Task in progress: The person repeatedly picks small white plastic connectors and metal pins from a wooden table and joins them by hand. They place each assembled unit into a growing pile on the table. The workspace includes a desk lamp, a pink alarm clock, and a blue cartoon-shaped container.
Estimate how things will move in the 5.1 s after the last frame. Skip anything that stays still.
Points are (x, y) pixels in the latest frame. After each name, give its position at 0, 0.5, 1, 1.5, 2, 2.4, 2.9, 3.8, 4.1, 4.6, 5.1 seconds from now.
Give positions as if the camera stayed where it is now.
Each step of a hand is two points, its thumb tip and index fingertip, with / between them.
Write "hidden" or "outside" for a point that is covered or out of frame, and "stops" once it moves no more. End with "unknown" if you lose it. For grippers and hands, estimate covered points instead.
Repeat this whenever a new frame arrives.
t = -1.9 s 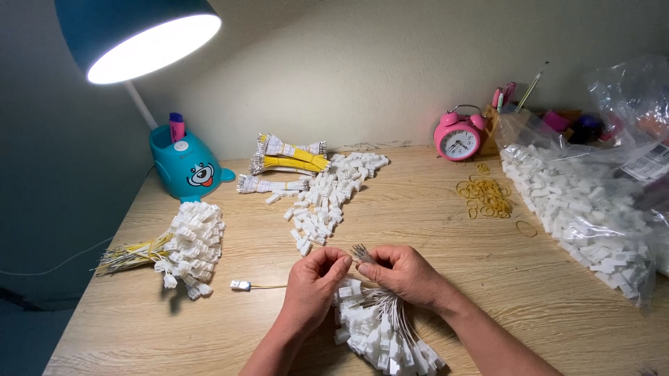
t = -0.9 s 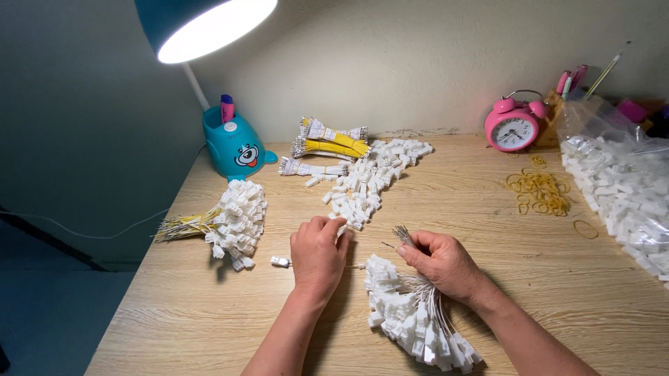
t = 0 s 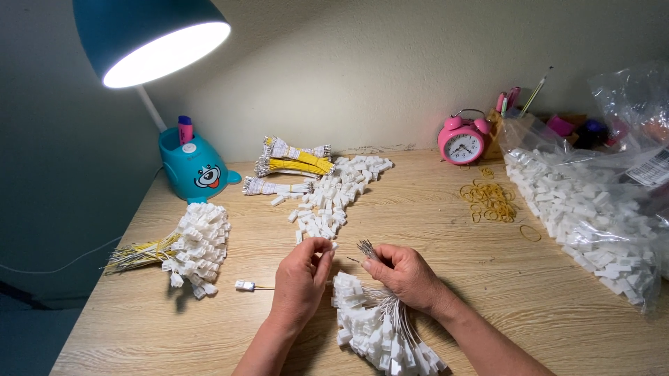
small white plastic connector: (333, 245) (345, 257) (345, 257) (343, 265) (338, 264) (343, 266) (344, 265) (349, 268) (352, 269) (354, 270) hidden
left hand: (331, 253)/(330, 249) (343, 262)/(346, 252) (343, 264)/(345, 252) (343, 269)/(344, 252) (341, 270)/(339, 247) (346, 274)/(343, 249) (343, 268)/(342, 249) (346, 267)/(343, 248) (350, 268)/(345, 249) (353, 269)/(346, 249) (354, 261)/(355, 252)
right hand: (363, 262)/(384, 275) (367, 266)/(382, 277) (364, 270)/(381, 281) (367, 269)/(373, 278) (367, 269)/(374, 277) (367, 273)/(374, 278) (368, 269)/(374, 272) (366, 270)/(372, 272) (365, 269)/(367, 272) (368, 269)/(369, 273) (360, 275)/(368, 284)

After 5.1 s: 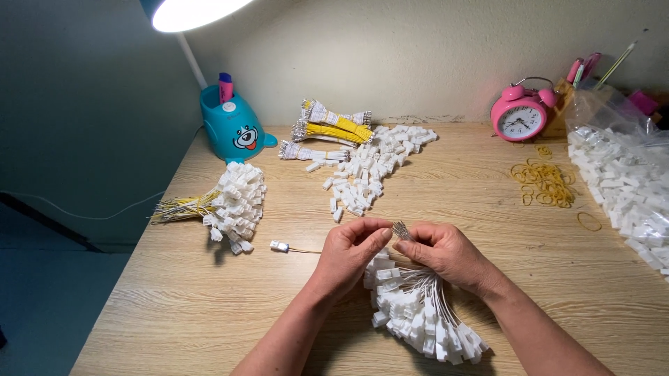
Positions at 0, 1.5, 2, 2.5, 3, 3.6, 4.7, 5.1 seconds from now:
small white plastic connector: (338, 215) (338, 215) (338, 214) (340, 212) (351, 232) (365, 228) (380, 233) (386, 237)
left hand: (391, 232)/(393, 223) (383, 232)/(386, 234) (332, 213)/(334, 206) (341, 223)/(335, 218) (343, 221)/(339, 214) (362, 234)/(357, 230) (373, 236)/(371, 232) (376, 239)/(374, 233)
right hand: (395, 246)/(403, 256) (402, 237)/(405, 244) stops

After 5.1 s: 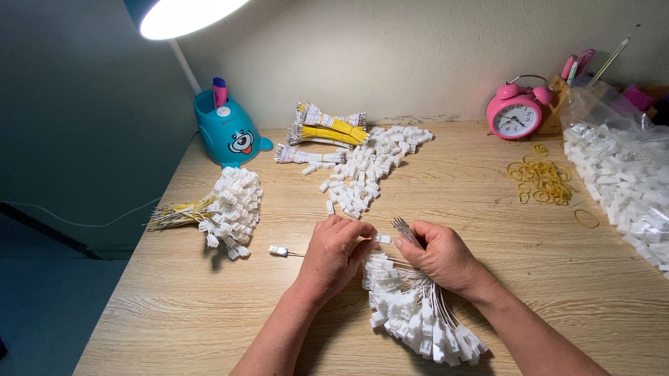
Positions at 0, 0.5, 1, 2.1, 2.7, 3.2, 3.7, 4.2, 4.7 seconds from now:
small white plastic connector: (330, 208) (330, 208) (330, 208) (330, 208) (330, 210) (331, 204) (376, 229) (374, 231) (380, 239)
left hand: (373, 241)/(371, 236) (378, 246)/(371, 244) (373, 246)/(368, 243) (377, 228)/(374, 237) (323, 210)/(326, 203) (335, 214)/(324, 208) (370, 233)/(374, 222) (370, 234)/(372, 224) (375, 243)/(379, 233)
right hand: (400, 240)/(408, 249) (399, 241)/(404, 249) (395, 239)/(402, 251) (393, 242)/(395, 240) (400, 240)/(401, 246) (397, 242)/(402, 252) (397, 242)/(404, 256) (398, 242)/(403, 251) (397, 244)/(402, 249)

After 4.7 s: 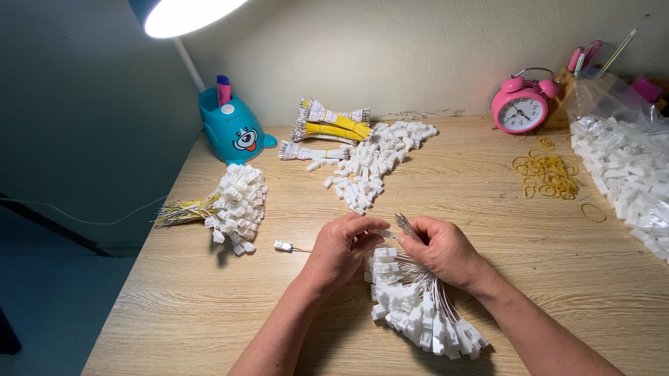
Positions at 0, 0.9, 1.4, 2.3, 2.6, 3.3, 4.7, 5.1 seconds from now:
bundle of white wires with connectors: (420, 295) (419, 293) (418, 293) (417, 288) (416, 287) stops
small white plastic connector: hidden (356, 210) hidden hidden hidden (356, 204) (377, 213) (369, 204)
left hand: (378, 237)/(383, 228) (386, 246)/(387, 235) (392, 227)/(390, 220) (381, 226)/(382, 230) (378, 227)/(381, 230) (360, 212)/(357, 200) (379, 217)/(384, 205) (372, 209)/(374, 188)
right hand: (401, 238)/(406, 243) (397, 240)/(402, 251) (398, 239)/(399, 247) (398, 235)/(397, 233) (400, 231)/(397, 231) (404, 225)/(404, 230) (401, 227)/(399, 233) (399, 229)/(398, 235)

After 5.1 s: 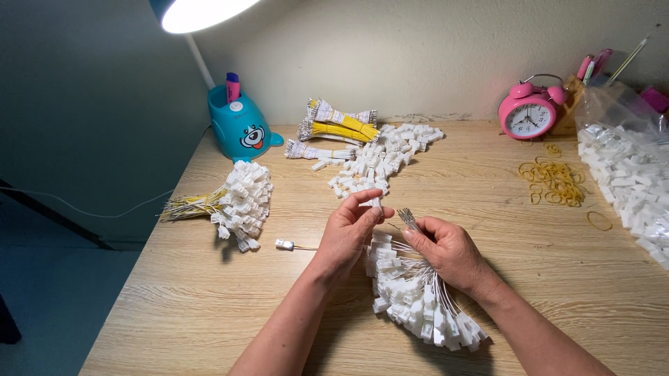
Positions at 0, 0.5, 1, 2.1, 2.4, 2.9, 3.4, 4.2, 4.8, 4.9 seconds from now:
small white plastic connector: (376, 205) (381, 214) (384, 217) (389, 223) (391, 226) (392, 231) hidden hidden hidden hidden
left hand: (380, 210)/(382, 189) (384, 215)/(381, 203) (392, 220)/(384, 206) (395, 225)/(388, 213) (396, 226)/(388, 217) (397, 227)/(388, 220) (396, 232)/(388, 222) (397, 222)/(397, 223) (392, 224)/(393, 230) (393, 224)/(394, 230)

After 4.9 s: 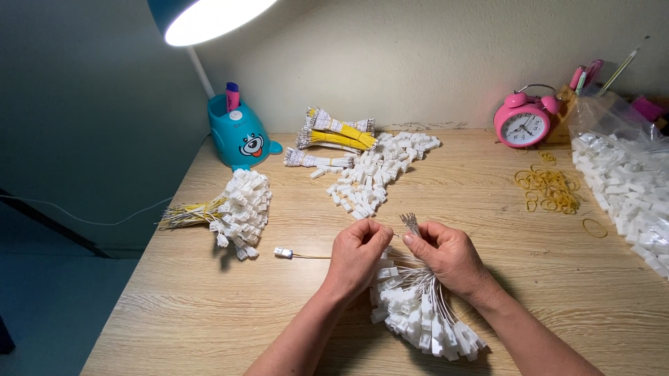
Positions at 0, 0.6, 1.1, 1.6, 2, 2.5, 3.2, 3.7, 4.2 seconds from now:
small white plastic connector: (359, 214) (358, 214) (359, 218) (371, 221) (379, 225) (381, 228) (386, 230) stops
left hand: (390, 232)/(391, 237) (362, 226)/(355, 212) (363, 226)/(358, 213) (373, 235)/(380, 206) (380, 230)/(388, 212) (380, 231)/(385, 220) (385, 231)/(386, 218) (383, 229)/(391, 217) (386, 229)/(391, 216)

